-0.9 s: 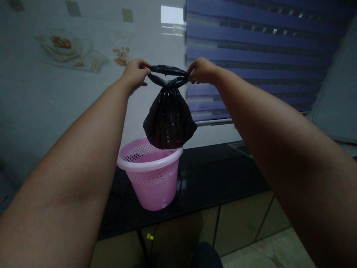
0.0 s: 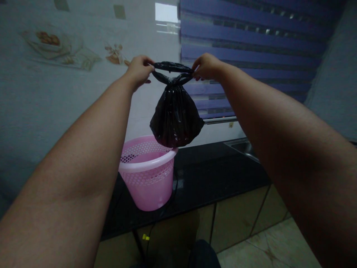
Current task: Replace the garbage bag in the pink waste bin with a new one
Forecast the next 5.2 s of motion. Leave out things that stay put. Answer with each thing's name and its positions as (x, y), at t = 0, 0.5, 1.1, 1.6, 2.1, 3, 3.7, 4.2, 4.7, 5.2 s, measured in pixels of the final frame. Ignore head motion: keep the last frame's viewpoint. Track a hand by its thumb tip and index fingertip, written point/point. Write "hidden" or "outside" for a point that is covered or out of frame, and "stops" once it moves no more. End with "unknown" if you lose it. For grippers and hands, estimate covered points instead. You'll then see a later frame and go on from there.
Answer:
black garbage bag: (176, 115) (177, 115) (182, 116) (184, 118) (185, 122) (191, 127) (191, 133) (190, 137) (189, 140) (188, 142)
left hand: (155, 72)/(156, 67) (157, 72)/(161, 67) (162, 75)/(165, 70) (165, 77)/(169, 73) (168, 81)/(171, 77) (174, 93)/(176, 88) (175, 103)/(177, 99) (173, 108)/(175, 104) (174, 112)/(175, 109) (175, 115)/(174, 112)
right hand: (194, 77)/(190, 75) (196, 77)/(193, 75) (201, 77)/(198, 74) (202, 76)/(199, 77) (199, 81)/(199, 82) (204, 91)/(201, 89) (205, 101)/(203, 96) (203, 106)/(201, 103) (202, 109)/(198, 107) (201, 112)/(198, 109)

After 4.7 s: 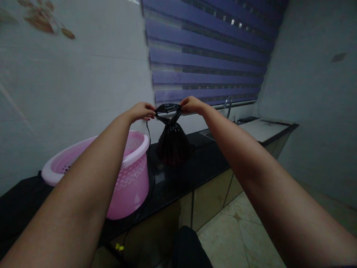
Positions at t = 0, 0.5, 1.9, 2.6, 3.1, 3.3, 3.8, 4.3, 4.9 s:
black garbage bag: (173, 142) (173, 144) (172, 150) (171, 154) stops
left hand: (156, 115)/(156, 112) (157, 118)/(156, 114) (154, 127)/(156, 126) (154, 132)/(157, 131) (154, 134)/(157, 132) (154, 134)/(157, 132) (154, 131)/(157, 131) (153, 116)/(156, 115) (138, 109)/(142, 111)
right hand: (183, 111)/(180, 110) (182, 114)/(179, 111) (177, 122)/(174, 119) (176, 127)/(174, 125) (178, 130)/(175, 128) (178, 130)/(175, 129) (177, 128)/(172, 127) (177, 121)/(171, 120) (166, 117)/(163, 117)

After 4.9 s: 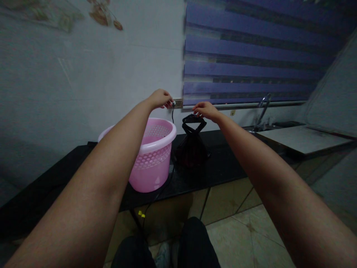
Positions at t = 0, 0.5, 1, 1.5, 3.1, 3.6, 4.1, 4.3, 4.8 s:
left hand: (171, 100)/(174, 103) (158, 102)/(162, 104) (148, 104)/(152, 106) (139, 106)/(142, 108) (117, 132)/(121, 131) (115, 131)/(117, 130) (107, 132)/(107, 134) (102, 135)/(102, 136) (95, 147)/(96, 145)
right hand: (195, 111)/(193, 111) (188, 111)/(183, 110) (179, 113)/(176, 113) (173, 116)/(171, 117) unknown

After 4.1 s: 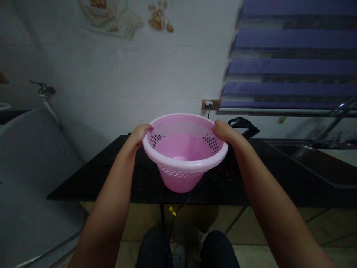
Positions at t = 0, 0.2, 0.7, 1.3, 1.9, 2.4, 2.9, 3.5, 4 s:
pink waste bin: (184, 153) (185, 153) (189, 163) (193, 168) (196, 171) (195, 172) (195, 171) (203, 171) (208, 173)
left hand: (154, 129)/(154, 130) (151, 131)/(151, 132) (150, 143)/(148, 141) (154, 147)/(151, 144) (153, 148)/(154, 147) (150, 155)/(150, 153) (148, 171)/(148, 169) (161, 190)/(163, 184) (163, 192)/(166, 184)

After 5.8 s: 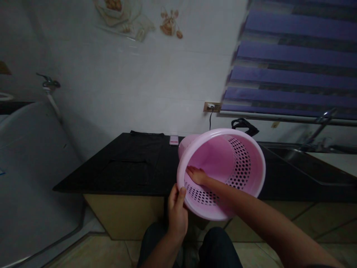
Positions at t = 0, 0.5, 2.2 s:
pink waste bin: (218, 170) (215, 171) (209, 170)
left hand: (183, 185)/(184, 181) (181, 185)/(183, 184) (176, 195)/(176, 190)
right hand: (187, 171)/(186, 168) (184, 168)/(184, 168) (180, 167)/(180, 164)

